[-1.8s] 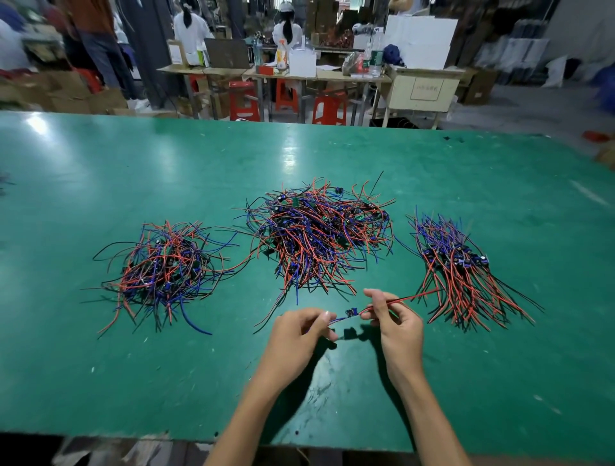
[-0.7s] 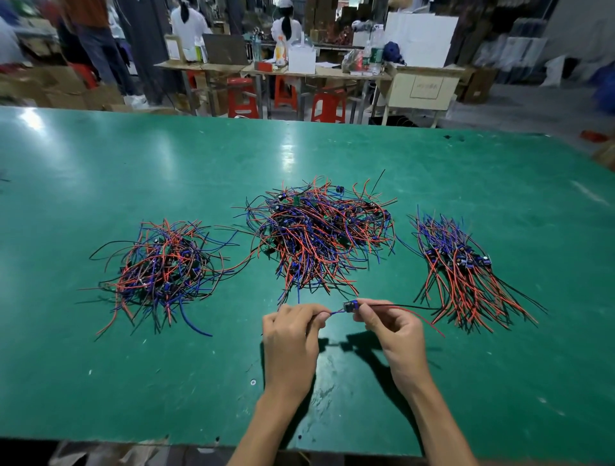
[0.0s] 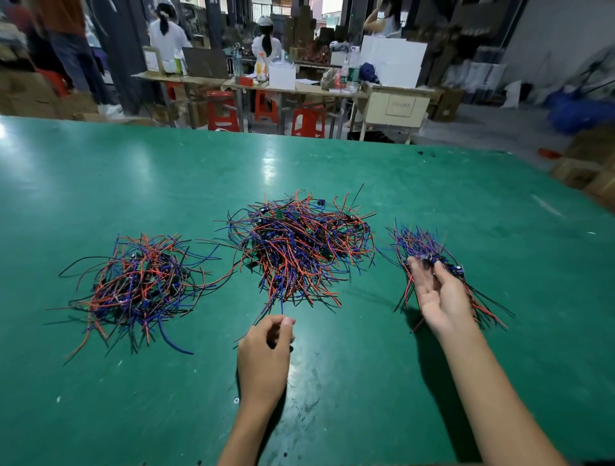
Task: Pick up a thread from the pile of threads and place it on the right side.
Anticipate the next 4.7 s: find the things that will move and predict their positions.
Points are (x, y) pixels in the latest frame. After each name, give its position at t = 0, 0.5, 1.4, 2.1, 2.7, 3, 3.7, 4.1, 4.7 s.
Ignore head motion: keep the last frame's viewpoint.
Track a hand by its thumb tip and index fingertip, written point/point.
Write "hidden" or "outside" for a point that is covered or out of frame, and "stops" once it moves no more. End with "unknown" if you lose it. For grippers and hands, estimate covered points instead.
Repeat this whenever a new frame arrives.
small circuit module with red, black and blue wires: hidden hidden (324, 297) (344, 312) (344, 322) (336, 321) (155, 266) hidden hidden
small circuit module with red, black and blue wires: hidden hidden hidden hidden hidden hidden hidden (319, 292) (301, 305)
left hand: (286, 320)/(293, 325) (290, 322)/(296, 328) (294, 296)/(310, 300) (327, 330)/(331, 329) (329, 326)/(338, 334) (334, 330)/(340, 326) (175, 266)/(151, 254) (303, 311)/(301, 280) (302, 309)/(301, 304)
right hand: (432, 261)/(423, 260) (366, 262)/(371, 255) (315, 322)/(315, 322) (345, 303)/(344, 303) (350, 310)/(343, 314) (337, 320)/(336, 317) (333, 293)/(337, 290) (349, 298)/(344, 304) (364, 299)/(347, 294)

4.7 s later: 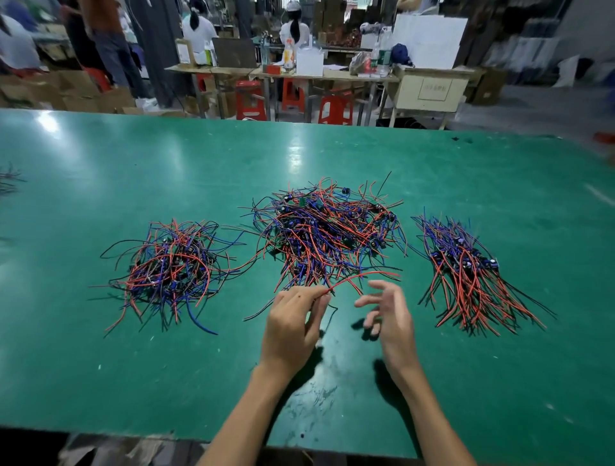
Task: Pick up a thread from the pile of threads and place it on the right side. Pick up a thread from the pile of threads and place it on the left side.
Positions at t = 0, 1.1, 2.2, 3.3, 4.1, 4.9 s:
small circuit module with red, black and blue wires: (322, 292) (340, 301) (300, 271) hidden hidden hidden
thin black wire: hidden hidden (316, 303) (306, 333) hidden hidden
left hand: (323, 296)/(322, 291) (338, 314)/(335, 292) (313, 272)/(311, 277) (311, 348)/(298, 334) (248, 258)/(237, 251) (211, 283)/(228, 285)
right hand: (387, 289)/(369, 283) (371, 293)/(361, 290) (359, 296)/(354, 281) (319, 328)/(321, 331) (325, 320)/(326, 329) (328, 320)/(326, 329)

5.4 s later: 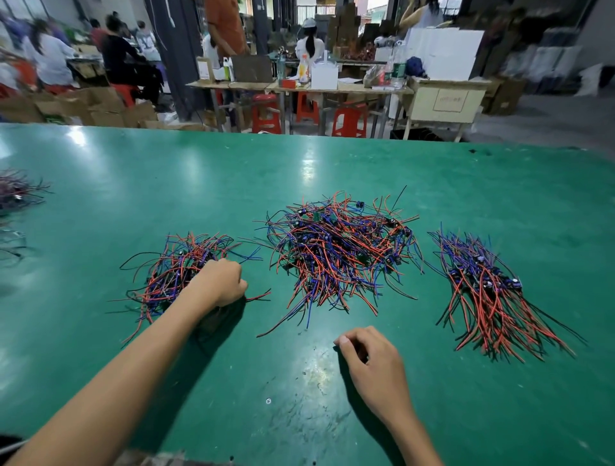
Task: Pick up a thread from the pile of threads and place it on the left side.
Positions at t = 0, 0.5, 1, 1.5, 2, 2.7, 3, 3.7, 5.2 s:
small circuit module with red, black and blue wires: hidden (297, 242) (300, 197) (361, 294) (363, 339) (371, 360) (277, 266) hidden hidden
left hand: (240, 277)/(229, 283) (294, 234)/(296, 245) (271, 174)/(286, 183) (347, 291)/(352, 298) (352, 323)/(358, 332) (352, 338)/(352, 342) (254, 229)/(263, 240) (302, 285)/(287, 289) (337, 355)/(349, 358)
right hand: (341, 339)/(340, 349) (347, 340)/(342, 349) (347, 337)/(343, 348) (346, 328)/(357, 309) (371, 335)/(378, 304) (372, 361)/(360, 320) (348, 355)/(353, 319) (351, 347)/(343, 337) (354, 339)/(361, 325)

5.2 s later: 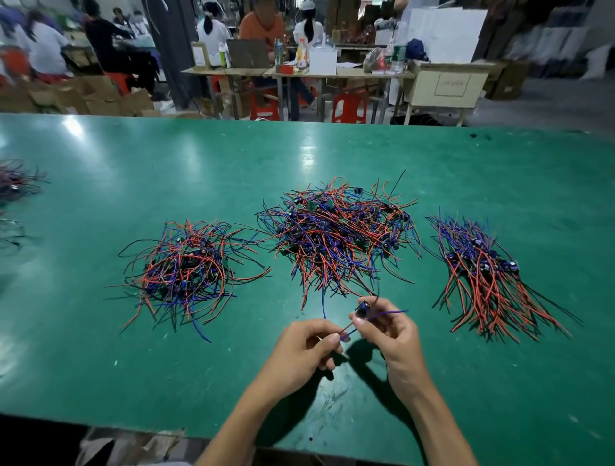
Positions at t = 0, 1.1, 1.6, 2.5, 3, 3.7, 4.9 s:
left hand: (334, 336)/(346, 339) (310, 281)/(297, 287) (322, 307)/(316, 316) (319, 311)/(315, 317) (331, 318)/(327, 324) (320, 306)/(324, 315) (346, 316)/(348, 319)
right hand: (350, 320)/(358, 306) (343, 325)/(340, 315) (340, 312)/(333, 314) (337, 303)/(334, 316) (343, 296)/(340, 302) (379, 301)/(374, 305) (388, 301)/(384, 305)

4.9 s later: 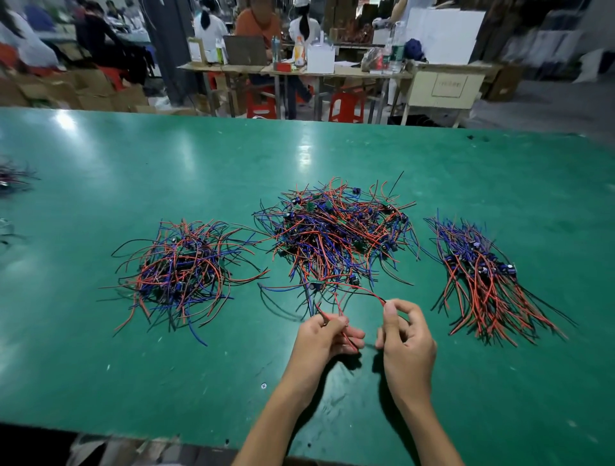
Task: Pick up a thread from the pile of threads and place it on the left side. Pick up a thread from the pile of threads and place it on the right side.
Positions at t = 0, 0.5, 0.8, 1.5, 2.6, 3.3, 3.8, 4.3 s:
small circuit module with red, black and blue wires: (354, 281) (359, 295) (367, 301) (367, 291) (382, 278) (393, 277) (282, 205) (185, 249)
small circuit module with red, black and blue wires: (315, 286) (310, 294) (287, 306) (288, 309) (284, 319) (306, 315) (316, 320) (316, 320)
left hand: (344, 319)/(347, 323) (334, 323)/(340, 343) (332, 311)/(346, 338) (339, 320)/(351, 350) (362, 340)/(365, 344) (392, 278)/(372, 269) (282, 180)/(266, 183) (210, 266)/(187, 242)
right hand: (387, 305)/(383, 309) (403, 302)/(399, 307) (349, 323)/(350, 325) (355, 293)/(350, 307) (407, 296)/(394, 292) (422, 296)/(400, 290) (408, 299)/(391, 292) (346, 341)/(348, 326)

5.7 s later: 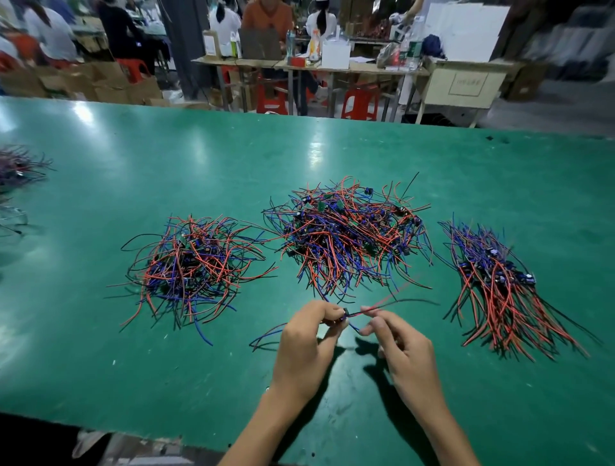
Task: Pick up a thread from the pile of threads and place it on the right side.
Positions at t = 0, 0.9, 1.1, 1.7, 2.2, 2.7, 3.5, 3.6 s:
small circuit module with red, black and blue wires: (340, 316) (354, 340) (348, 344) (341, 357) (338, 374) (337, 381) (343, 371) (343, 372)
left hand: (343, 322)/(338, 317) (365, 316)/(363, 326) (362, 316)/(358, 325) (361, 319)/(365, 327) (362, 330)/(356, 338) (366, 338)/(355, 347) (359, 327)/(355, 341) (361, 329)/(356, 341)
right hand: (370, 321)/(360, 317) (370, 306)/(368, 316) (368, 309)/(369, 316) (365, 313)/(356, 312) (379, 302)/(365, 303) (395, 290)/(382, 291) (361, 313)/(348, 320) (366, 309)/(352, 319)

